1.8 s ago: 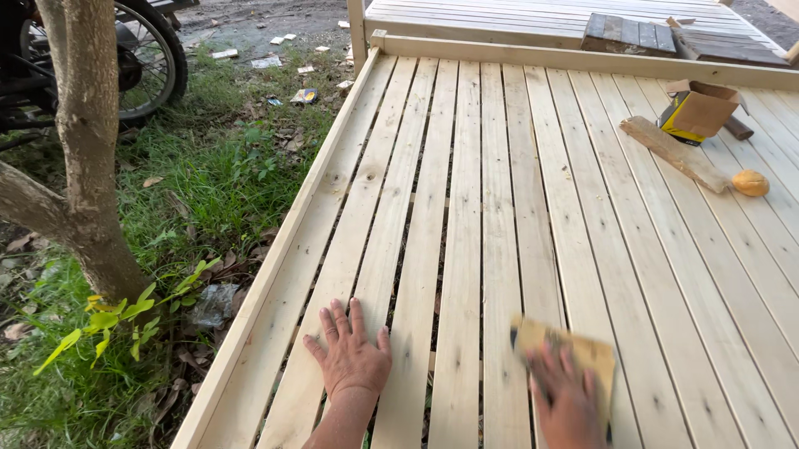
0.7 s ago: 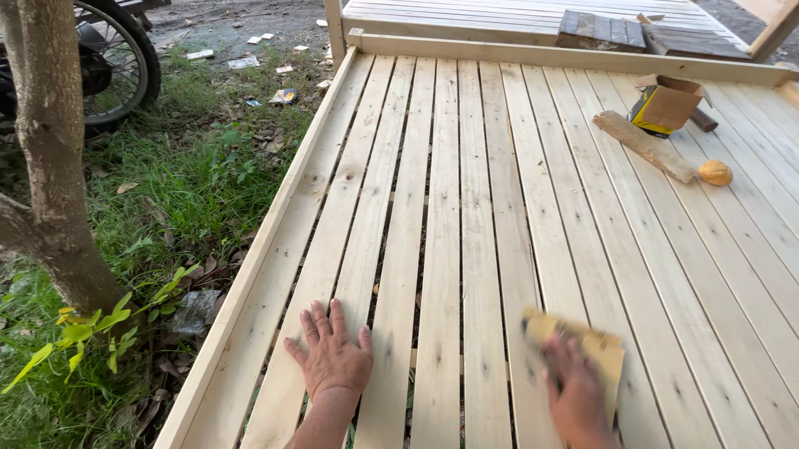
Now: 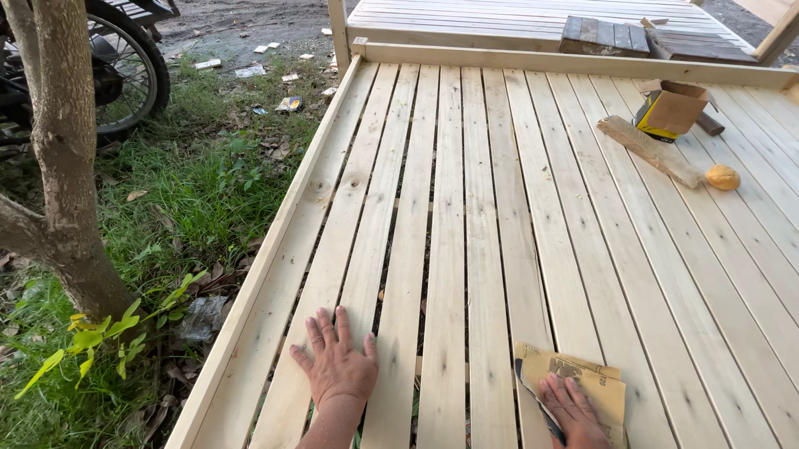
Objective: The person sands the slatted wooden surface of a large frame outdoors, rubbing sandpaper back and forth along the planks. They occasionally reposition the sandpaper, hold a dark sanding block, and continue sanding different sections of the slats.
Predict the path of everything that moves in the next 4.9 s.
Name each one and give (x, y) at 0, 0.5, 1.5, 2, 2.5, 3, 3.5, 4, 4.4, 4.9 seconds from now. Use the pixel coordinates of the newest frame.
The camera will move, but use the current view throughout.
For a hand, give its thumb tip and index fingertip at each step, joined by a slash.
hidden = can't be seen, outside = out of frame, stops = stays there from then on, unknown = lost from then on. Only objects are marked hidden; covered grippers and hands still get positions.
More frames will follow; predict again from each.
folded tan and black sandpaper: (572, 393) (542, 386) (459, 311) (451, 317) (507, 322) (483, 376) (491, 369) (514, 320) (467, 407) (519, 418)
right hand: (545, 413)/(537, 366) (511, 397)/(506, 351) (434, 337)/(430, 306) (436, 346)/(427, 313) (485, 356)/(475, 316) (463, 414)/(450, 368) (479, 378)/(470, 343) (489, 360)/(483, 313) (455, 392)/(428, 377) (495, 387)/(480, 363)

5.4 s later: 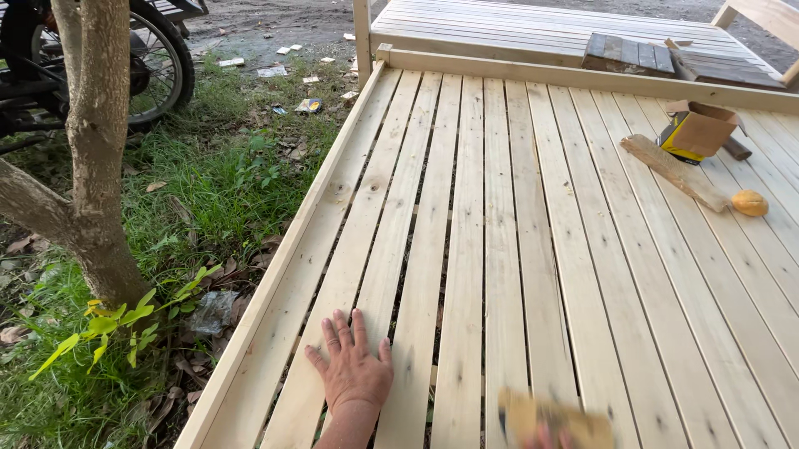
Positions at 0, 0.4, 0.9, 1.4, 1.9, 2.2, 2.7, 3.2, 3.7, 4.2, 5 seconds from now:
folded tan and black sandpaper: (556, 424) (570, 358) (579, 359) (612, 415) outside (639, 428) (690, 399) (612, 380) (542, 421) (489, 419) (443, 325)
right hand: (516, 396)/(517, 385) (536, 368)/(538, 334) (545, 376)/(547, 342) (574, 411)/(578, 371) outside/(579, 447) (592, 433)/(607, 388) (642, 402)/(651, 370) (587, 403)/(582, 361) (529, 407)/(514, 379) (464, 434)/(454, 395) (431, 357)/(423, 323)

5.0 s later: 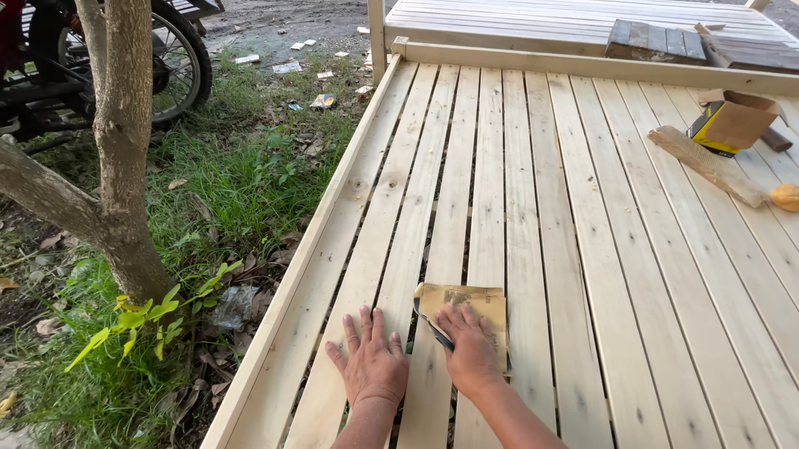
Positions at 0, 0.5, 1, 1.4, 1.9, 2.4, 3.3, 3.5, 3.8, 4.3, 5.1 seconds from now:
folded tan and black sandpaper: (463, 323) (485, 334) (501, 351) (469, 395) (470, 356) (383, 375) (384, 288) (376, 393) (367, 288) (351, 323) (319, 300)
left hand: (392, 336)/(373, 312) (393, 340)/(379, 313) (395, 338)/(380, 309) (397, 326)/(381, 300) (457, 325)/(458, 334) (403, 404)/(407, 357) (417, 312)/(420, 281) (411, 405)/(426, 367) (401, 308)/(402, 279) (377, 345)/(384, 311) (351, 314)/(345, 284)
right hand: (451, 355)/(442, 321) (474, 361)/(465, 327) (497, 380)/(480, 343) (468, 405)/(466, 369) (501, 345)/(487, 334) (461, 386)/(480, 348) (453, 384)/(477, 347) (452, 383)/(476, 343) (452, 383)/(476, 347) (446, 370)/(478, 338) (442, 368)/(477, 334)

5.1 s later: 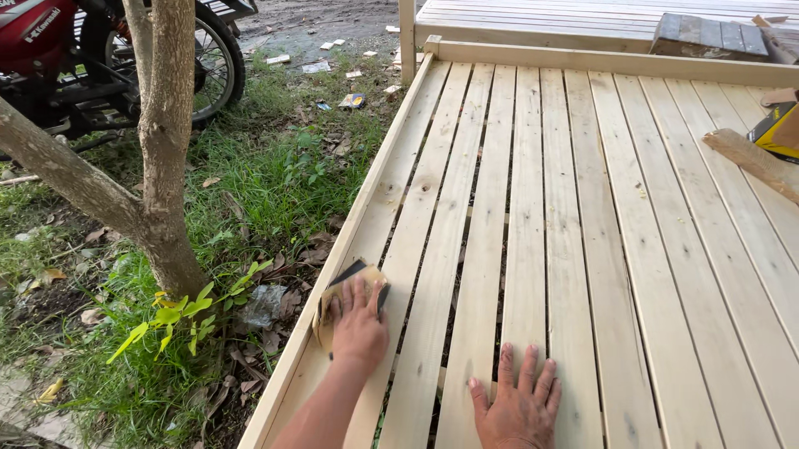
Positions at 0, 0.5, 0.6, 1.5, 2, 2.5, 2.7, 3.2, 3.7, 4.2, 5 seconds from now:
folded tan and black sandpaper: (350, 303) (342, 307) (343, 300) (337, 323) (332, 341) (347, 304) (330, 357) (337, 322) (318, 367) (294, 434) (310, 387)
left hand: (381, 319)/(376, 288) (372, 321)/(367, 290) (374, 311)/(369, 281) (372, 334)/(371, 301) (367, 371)/(371, 329) (370, 328)/(373, 298) (361, 389)/(365, 348) (371, 334)/(363, 318) (347, 393)/(350, 381) outside/(334, 436) (336, 408)/(346, 395)
right hand: (474, 379)/(511, 346) (474, 379)/(511, 347) (474, 379)/(511, 347) (475, 381)/(513, 349) (474, 379)/(510, 347) (478, 378)/(514, 346) (478, 376)/(513, 345) (482, 375)/(517, 344) (481, 389)/(509, 355) (475, 398)/(506, 361) (469, 409)/(500, 364)

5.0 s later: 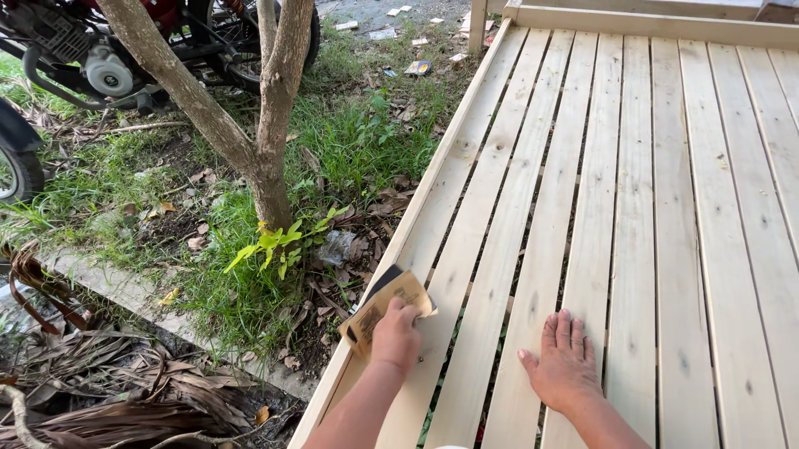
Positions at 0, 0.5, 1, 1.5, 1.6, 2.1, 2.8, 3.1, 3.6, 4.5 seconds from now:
folded tan and black sandpaper: (387, 311) (393, 294) (389, 299) (394, 284) (382, 305) (409, 257) (394, 298) (359, 377) (396, 285) (389, 274)
left hand: (408, 331)/(417, 321) (417, 309)/(424, 300) (412, 312)/(419, 302) (419, 297)/(427, 285) (410, 318)/(418, 305) (431, 270)/(439, 260) (418, 315)/(425, 308) (389, 395)/(396, 378) (419, 303)/(422, 295) (415, 281)/(418, 279)
right hand: (524, 349)/(556, 315) (515, 346)/(548, 313) (503, 337)/(535, 299) (501, 337)/(530, 300) (501, 336)/(531, 298) (511, 334)/(531, 300) (514, 344)/(530, 311) stops

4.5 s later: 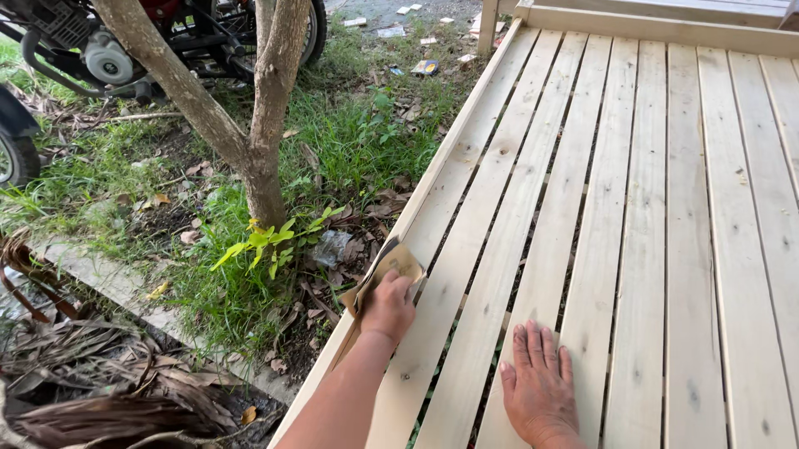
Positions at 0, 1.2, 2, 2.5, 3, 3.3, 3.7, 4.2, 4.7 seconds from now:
folded tan and black sandpaper: (382, 279) (351, 304) (328, 342) outside outside outside outside (288, 437) (388, 243)
left hand: (408, 289)/(412, 286) (367, 329)/(372, 325) (343, 371)/(353, 364) outside outside outside outside outside (408, 258)/(412, 254)
right hand: (506, 365)/(522, 325) (506, 355)/(525, 319) (465, 345)/(463, 326) (328, 375)/(316, 363) (317, 357)/(304, 351) (287, 405)/(272, 400) (300, 405)/(285, 408) (371, 335)/(359, 342) (452, 335)/(452, 301)

